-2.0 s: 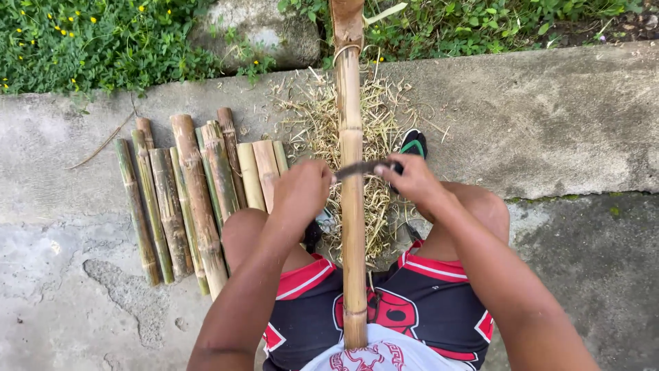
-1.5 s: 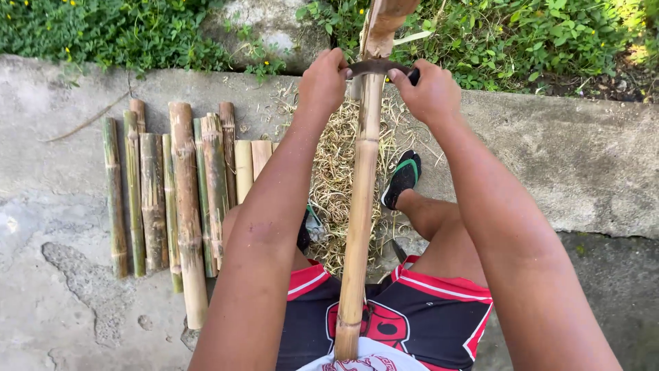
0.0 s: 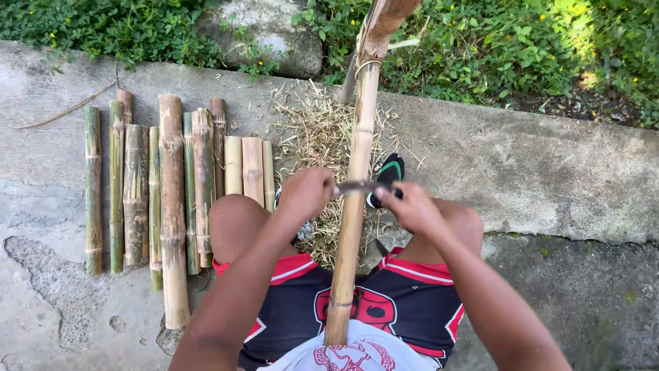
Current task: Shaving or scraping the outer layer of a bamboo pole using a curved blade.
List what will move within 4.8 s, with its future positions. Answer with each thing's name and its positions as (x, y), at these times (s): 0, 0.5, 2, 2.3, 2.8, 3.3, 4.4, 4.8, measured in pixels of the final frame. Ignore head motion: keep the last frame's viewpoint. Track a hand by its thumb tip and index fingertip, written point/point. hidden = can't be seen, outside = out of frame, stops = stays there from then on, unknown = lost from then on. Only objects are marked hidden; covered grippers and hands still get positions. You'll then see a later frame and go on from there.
curved blade with black handle: (366, 187) (444, 179) (384, 113) (378, 141) (373, 172) (377, 124) (371, 128) (369, 167)
left hand: (331, 181)/(330, 182) (370, 224)/(363, 224) (353, 101)/(342, 103) (344, 133)/(337, 135) (332, 164)/(329, 169) (342, 125)/(334, 128) (335, 131)/(331, 135) (330, 175)/(328, 178)
right hand: (379, 190)/(389, 200) (448, 193)/(430, 209) (392, 124)/(400, 141) (389, 150)/(396, 167) (388, 177)/(403, 191) (390, 134)/(407, 147) (383, 139)/(403, 151) (382, 175)/(397, 179)

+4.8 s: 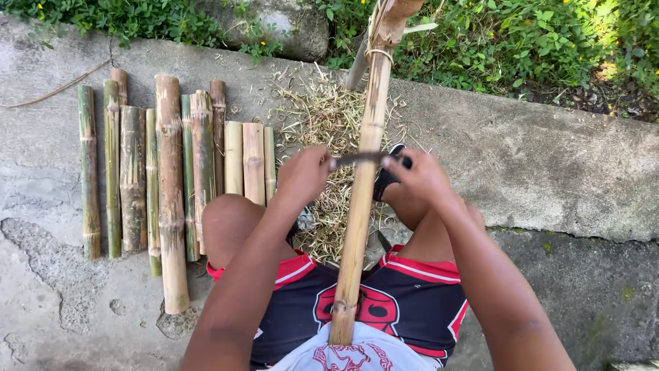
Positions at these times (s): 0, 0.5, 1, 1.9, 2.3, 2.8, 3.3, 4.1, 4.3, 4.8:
curved blade with black handle: (371, 157) (387, 53) (374, 142) (380, 97) (383, 117) (387, 95) (385, 102) (377, 140) (374, 185) (428, 156)
left hand: (330, 164)/(328, 167) (350, 51)/(343, 51) (332, 135)/(332, 141) (338, 91)/(334, 97) (342, 118)/(339, 120) (352, 82)/(347, 80) (347, 107)/(340, 104) (335, 139)/(334, 144) (337, 198)/(331, 192) (369, 222)/(348, 206)
right hand: (384, 166)/(398, 170) (398, 62)/(413, 81) (389, 147)/(405, 165) (393, 107)/(404, 124) (395, 127)/(403, 141) (395, 106)/(396, 121) (398, 114)/(404, 126) (389, 146)/(407, 156) (391, 194)/(398, 205) (435, 173)/(420, 190)

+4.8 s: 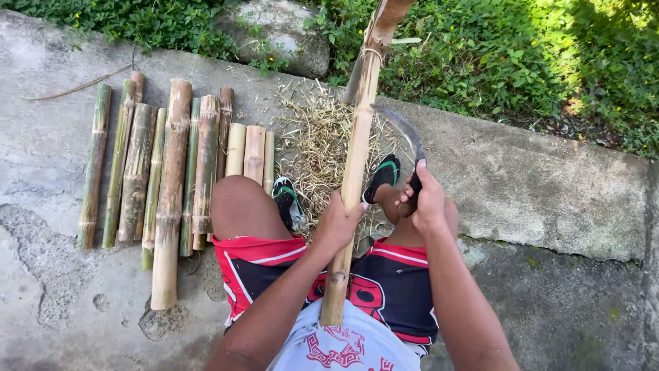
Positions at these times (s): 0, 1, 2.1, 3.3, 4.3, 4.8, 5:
curved blade with black handle: (417, 147) (387, 58) (393, 63) (383, 64) (379, 115) (384, 69) (372, 115)
left hand: (364, 205)/(345, 193) (356, 50)/(348, 50) (366, 55)/(354, 51) (352, 63)/(345, 67) (344, 114)/(338, 118) (353, 69)/(347, 77) (343, 118)/(338, 126)
right hand: (423, 162)/(410, 179) (395, 66)/(406, 87) (399, 71)/(404, 88) (393, 71)/(408, 86) (388, 121)/(405, 137) (392, 73)/(411, 88) (385, 118)/(405, 130)

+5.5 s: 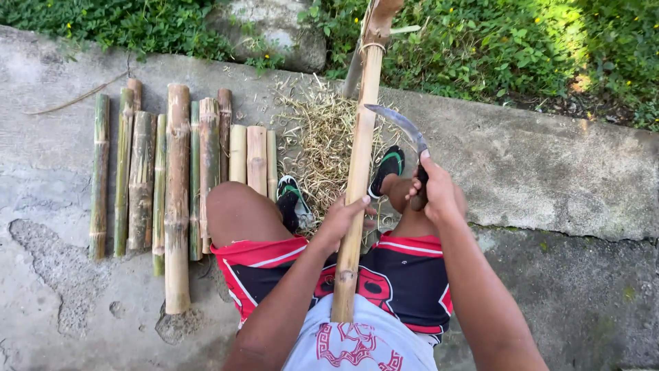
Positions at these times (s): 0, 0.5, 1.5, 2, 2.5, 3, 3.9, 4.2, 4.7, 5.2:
curved blade with black handle: (417, 140) (385, 132) (380, 100) (379, 117) (385, 53) (374, 135) (381, 88) (371, 170) (381, 114) (378, 118)
left hand: (365, 196)/(351, 187) (373, 192)/(342, 174) (344, 97)/(336, 102) (339, 115)/(338, 121) (351, 49)/(344, 51) (334, 129)/(331, 135) (345, 84)/(342, 86) (333, 164)/(331, 167) (347, 114)/(342, 118) (344, 123)/(341, 127)
right hand: (424, 155)/(417, 172) (400, 142)/(399, 159) (390, 109)/(404, 126) (389, 125)/(401, 139) (393, 62)/(405, 78) (387, 135)/(396, 151) (394, 94)/(405, 109) (385, 168)/(396, 174) (391, 123)/(404, 131) (388, 126)/(403, 135)

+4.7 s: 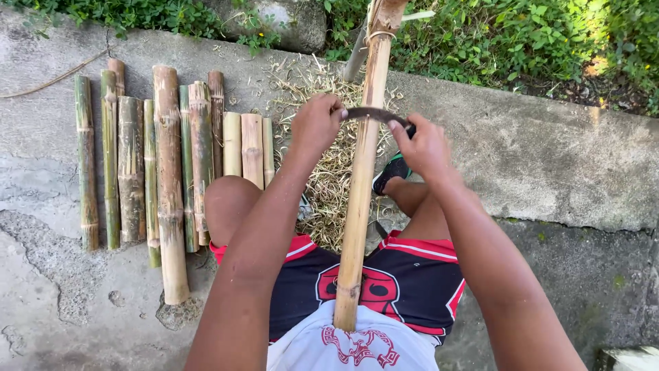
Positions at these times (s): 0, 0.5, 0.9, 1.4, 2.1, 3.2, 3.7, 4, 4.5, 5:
curved blade with black handle: (380, 114) (377, 117) (366, 185) (370, 120) (366, 121) (378, 118) (387, 41) (378, 94) (385, 67) (381, 71)
left hand: (343, 113)/(338, 116) (339, 121)/(337, 125) (329, 179)/(328, 184) (338, 126)/(335, 129) (339, 127)/(335, 130) (339, 122)/(335, 127) (351, 45)/(346, 48) (343, 95)/(340, 103) (348, 75)/(349, 80) (347, 71)/(342, 79)
right hand: (391, 126)/(404, 133) (388, 128)/(403, 137) (383, 180)/(396, 184) (382, 131)/(400, 136) (378, 131)/(397, 134) (389, 128)/(403, 134) (397, 50)/(416, 62) (392, 101)/(408, 110) (397, 76)/(413, 87) (390, 77)/(410, 87)

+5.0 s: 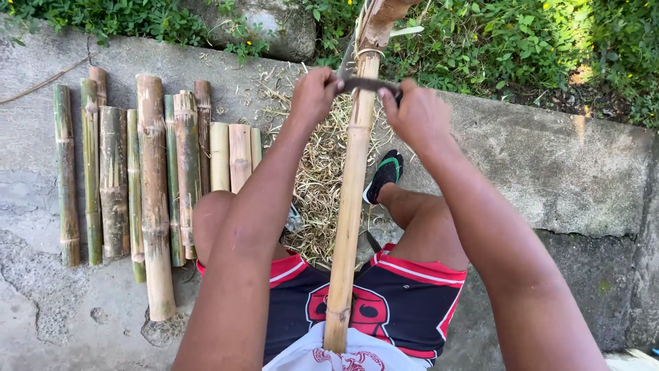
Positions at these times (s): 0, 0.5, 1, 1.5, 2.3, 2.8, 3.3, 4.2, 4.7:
curved blade with black handle: (373, 85) (374, 123) (378, 95) (375, 103) (420, 195) (438, 192) (384, 163) (381, 59) (375, 133)
long pale scraped bamboo pole: (351, 200) (351, 200) (351, 200) (351, 200) (353, 207) (341, 181) (353, 210) (347, 186) (347, 186)
left hand: (339, 85)/(334, 92) (337, 125)/(332, 132) (343, 91)/(336, 98) (339, 103)/(333, 109) (350, 232)/(339, 222) (360, 221)/(331, 211) (367, 216)/(341, 189) (349, 46)/(339, 48) (340, 137)/(332, 141)
right hand: (383, 92)/(402, 101) (386, 130)/(399, 136) (388, 105)/(405, 115) (386, 112)/(399, 123) (423, 209)/(414, 223) (441, 205)/(424, 216) (401, 179)/(397, 193) (387, 70)/(394, 88) (380, 147)/(384, 159)

